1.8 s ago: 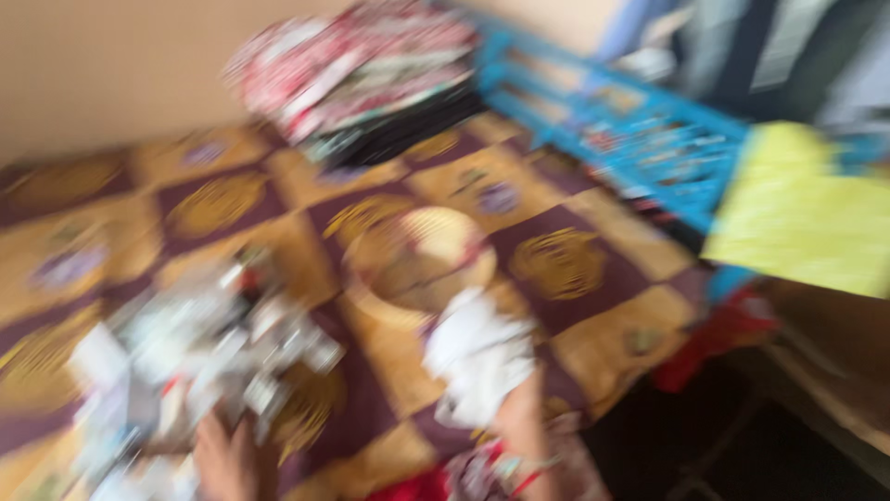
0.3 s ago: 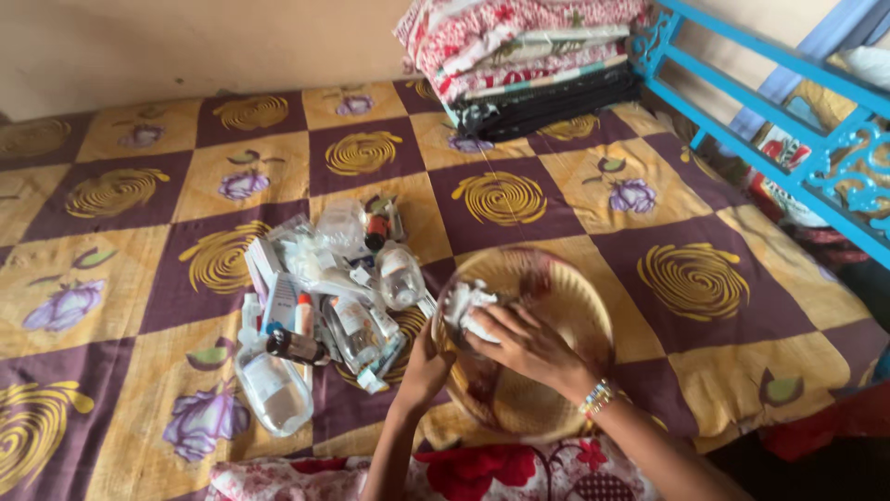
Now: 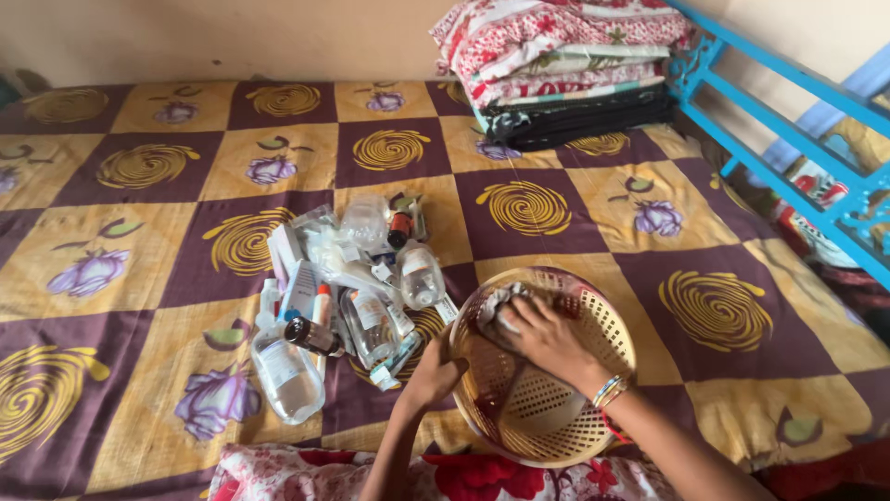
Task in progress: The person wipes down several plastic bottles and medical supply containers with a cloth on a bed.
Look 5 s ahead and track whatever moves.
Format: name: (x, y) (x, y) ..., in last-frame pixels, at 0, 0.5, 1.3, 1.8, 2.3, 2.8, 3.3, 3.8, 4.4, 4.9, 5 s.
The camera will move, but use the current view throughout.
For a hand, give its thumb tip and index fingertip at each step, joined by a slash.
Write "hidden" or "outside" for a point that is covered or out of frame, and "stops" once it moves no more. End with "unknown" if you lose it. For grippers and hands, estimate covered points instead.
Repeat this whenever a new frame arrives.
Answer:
round cream and maroon plastic basket: (542, 365) (526, 362) (532, 364) (538, 365) (540, 364) (535, 361) (525, 362) (537, 363) (541, 367) (552, 368) (548, 364)
white cloth: (506, 309) (542, 321) (484, 345) (515, 319) (523, 310) (535, 302) (572, 335) (473, 412) (478, 421) (492, 323) (471, 321)
left hand: (464, 364)/(466, 319) (447, 358)/(456, 321) (455, 345)/(462, 324) (460, 351)/(466, 333) (464, 352)/(471, 321) (459, 358)/(465, 322) (450, 363)/(457, 330) (456, 341)/(463, 322) (449, 339)/(474, 327) (467, 346)/(478, 327) (462, 344)/(478, 331)
right hand: (523, 339)/(508, 331) (553, 353)/(539, 323) (499, 389)/(487, 372) (526, 346)/(509, 312) (526, 349)/(513, 335) (537, 337)/(517, 314) (576, 363)/(563, 339) (481, 415)/(473, 384) (482, 406)/(475, 378) (497, 322)/(516, 297) (473, 330)/(486, 296)

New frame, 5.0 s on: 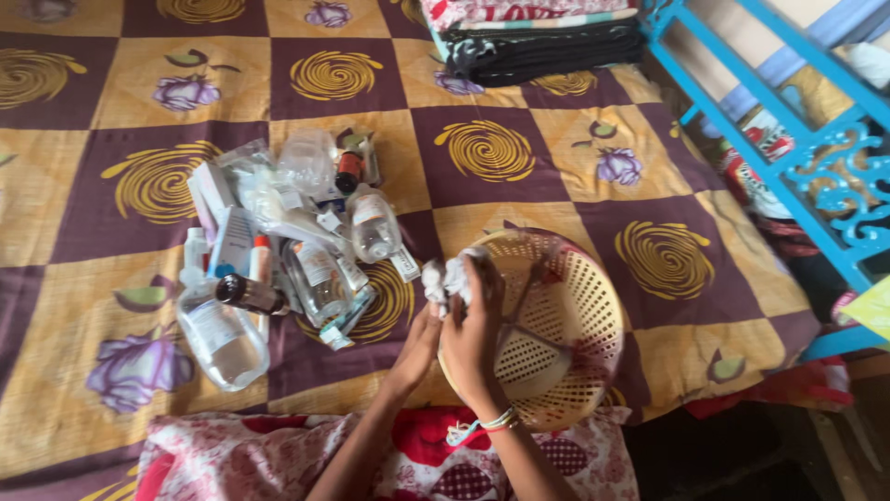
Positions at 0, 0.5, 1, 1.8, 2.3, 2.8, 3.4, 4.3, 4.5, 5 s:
round cream and maroon plastic basket: (533, 330) (520, 327) (516, 333) (526, 335) (523, 331) (529, 333) (528, 340) (515, 328) (513, 326) (510, 318)
white cloth: (453, 283) (545, 249) (535, 284) (528, 289) (547, 382) (550, 375) (465, 312) (503, 370) (463, 371) (516, 270)
left hand: (439, 304)/(455, 290) (441, 309)/(445, 285) (439, 317)/(443, 296) (444, 314)/(449, 290) (440, 311)/(443, 287) (446, 315)/(449, 289) (443, 328)/(450, 298) (419, 308)/(427, 292) (418, 307)/(429, 292) (426, 303)/(429, 288)
right hand: (455, 292)/(471, 257) (545, 266)/(551, 232) (544, 277)/(537, 239) (527, 299)/(503, 287) (556, 357)/(537, 338) (555, 345)/(550, 327) (474, 294)/(492, 271) (513, 395)/(495, 359) (478, 385)/(457, 350) (530, 296)/(496, 276)

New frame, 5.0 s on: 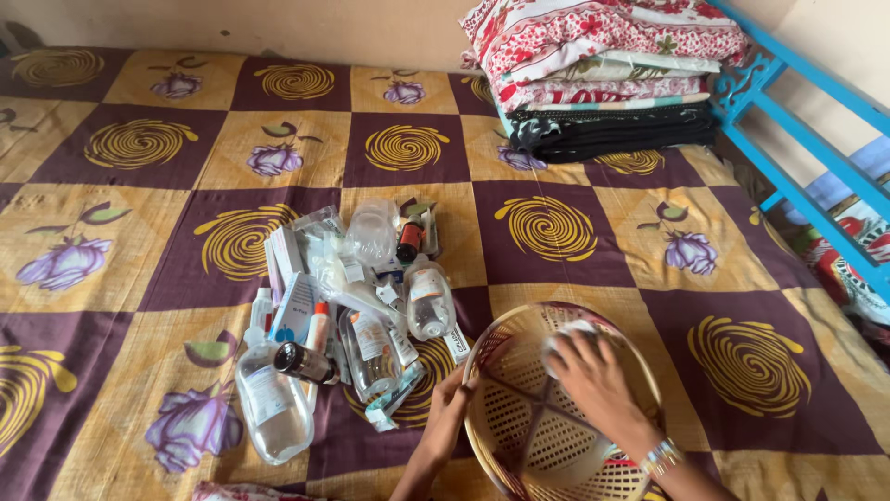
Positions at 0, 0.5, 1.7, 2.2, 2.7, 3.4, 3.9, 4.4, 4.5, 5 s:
white cloth: (573, 348) (521, 406) (592, 452) (574, 441) (579, 453) (538, 410) (576, 456) (520, 452) (545, 466) (514, 441)
left hand: (473, 379)/(478, 359) (469, 365)/(482, 357) (517, 385)/(504, 353) (511, 373)/(504, 346) (560, 495)/(592, 417) (479, 413)/(476, 367) (482, 416)/(478, 369) (481, 400)/(476, 364) (481, 399)/(474, 363) (487, 400)/(486, 374)
right hand: (587, 379)/(550, 353) (496, 380)/(493, 378) (607, 429)/(585, 407) (585, 414)/(570, 398) (590, 430)/(575, 407) (520, 381)/(514, 375) (600, 418)/(579, 394) (536, 459)/(509, 445) (571, 472)/(536, 468) (523, 438)/(529, 433)

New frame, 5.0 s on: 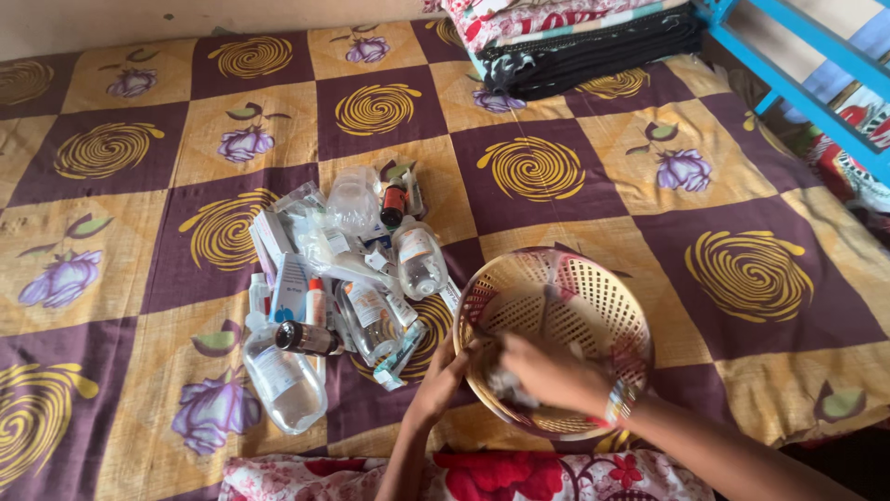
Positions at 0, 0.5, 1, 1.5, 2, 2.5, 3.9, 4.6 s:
round cream and maroon plastic basket: (553, 342) (541, 347) (560, 344) (546, 359) (567, 285) (664, 245) stops
white cloth: (506, 379) (498, 286) (539, 410) (526, 341) (591, 321) (573, 356) (593, 353) (570, 335)
clear plastic saline bottle: (420, 259) (420, 259) (420, 259) (420, 259) (420, 259) (375, 266) (504, 354) (431, 322)
left hand: (475, 345)/(473, 322) (465, 349)/(466, 325) (468, 331)/(468, 311) (446, 335)/(455, 326) (520, 334)/(532, 335) (429, 274)/(396, 264) (544, 369)/(478, 322) (473, 330)/(421, 291)
right hand: (514, 374)/(519, 369) (501, 317)/(499, 315) (549, 405)/(534, 397) (552, 322)/(542, 274) (610, 318)/(635, 284) (576, 344)/(598, 327) (630, 321)/(648, 309) (606, 284)/(607, 279)

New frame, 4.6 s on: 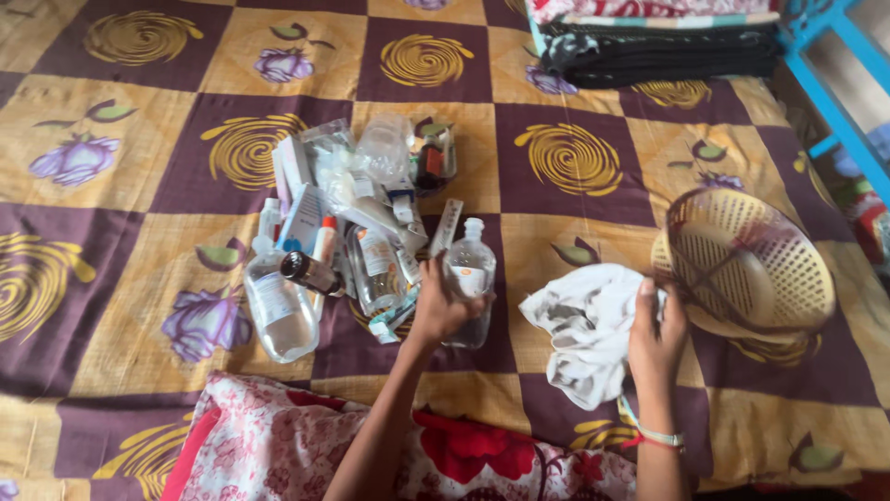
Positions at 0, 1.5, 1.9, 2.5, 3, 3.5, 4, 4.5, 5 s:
white cloth: (590, 330) (548, 355) (528, 357) (594, 339) (610, 294) (631, 291) (585, 323) (546, 318) (560, 345)
clear plastic saline bottle: (469, 285) (493, 332) (479, 316) (487, 324) (495, 337) (501, 329) (491, 322) (496, 343) (487, 334)
left hand: (492, 304)/(447, 255) (486, 309)/(471, 290) (481, 307)/(470, 284) (477, 312)/(470, 286) (490, 322)/(481, 297) (495, 316)/(482, 289) (482, 306)/(472, 278) (496, 329)/(493, 298) (483, 334)/(473, 292)
right hand: (642, 288)/(642, 283) (536, 331)/(540, 314) (579, 341)/(567, 323) (716, 362)/(730, 357) (654, 253)/(658, 246) (738, 331)/(720, 317) (612, 294)/(618, 292) (550, 304)/(551, 303) (551, 352)/(543, 354)

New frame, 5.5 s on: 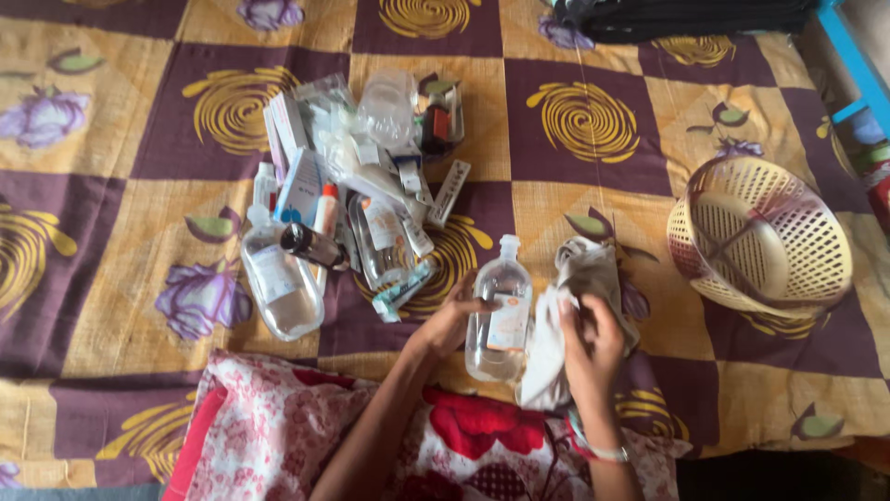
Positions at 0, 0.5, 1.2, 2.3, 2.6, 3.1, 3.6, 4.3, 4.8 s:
white cloth: (572, 320) (566, 314) (574, 316) (578, 322) (590, 329) (580, 322) (575, 314) (570, 330) (580, 325)
left hand: (492, 307)/(483, 268) (463, 274)/(495, 272) (472, 279)/(499, 264) (473, 279)/(502, 272) (481, 285)/(507, 276) (471, 279)/(497, 269) (472, 278)/(498, 266) (487, 295)/(499, 280) (476, 283)/(495, 275)
right hand: (563, 308)/(567, 302) (481, 329)/(492, 286) (499, 298)/(512, 263) (507, 331)/(503, 308) (517, 313)/(511, 291) (512, 310)/(502, 284) (511, 268)/(502, 255) (504, 296)/(495, 282) (527, 347)/(512, 334)

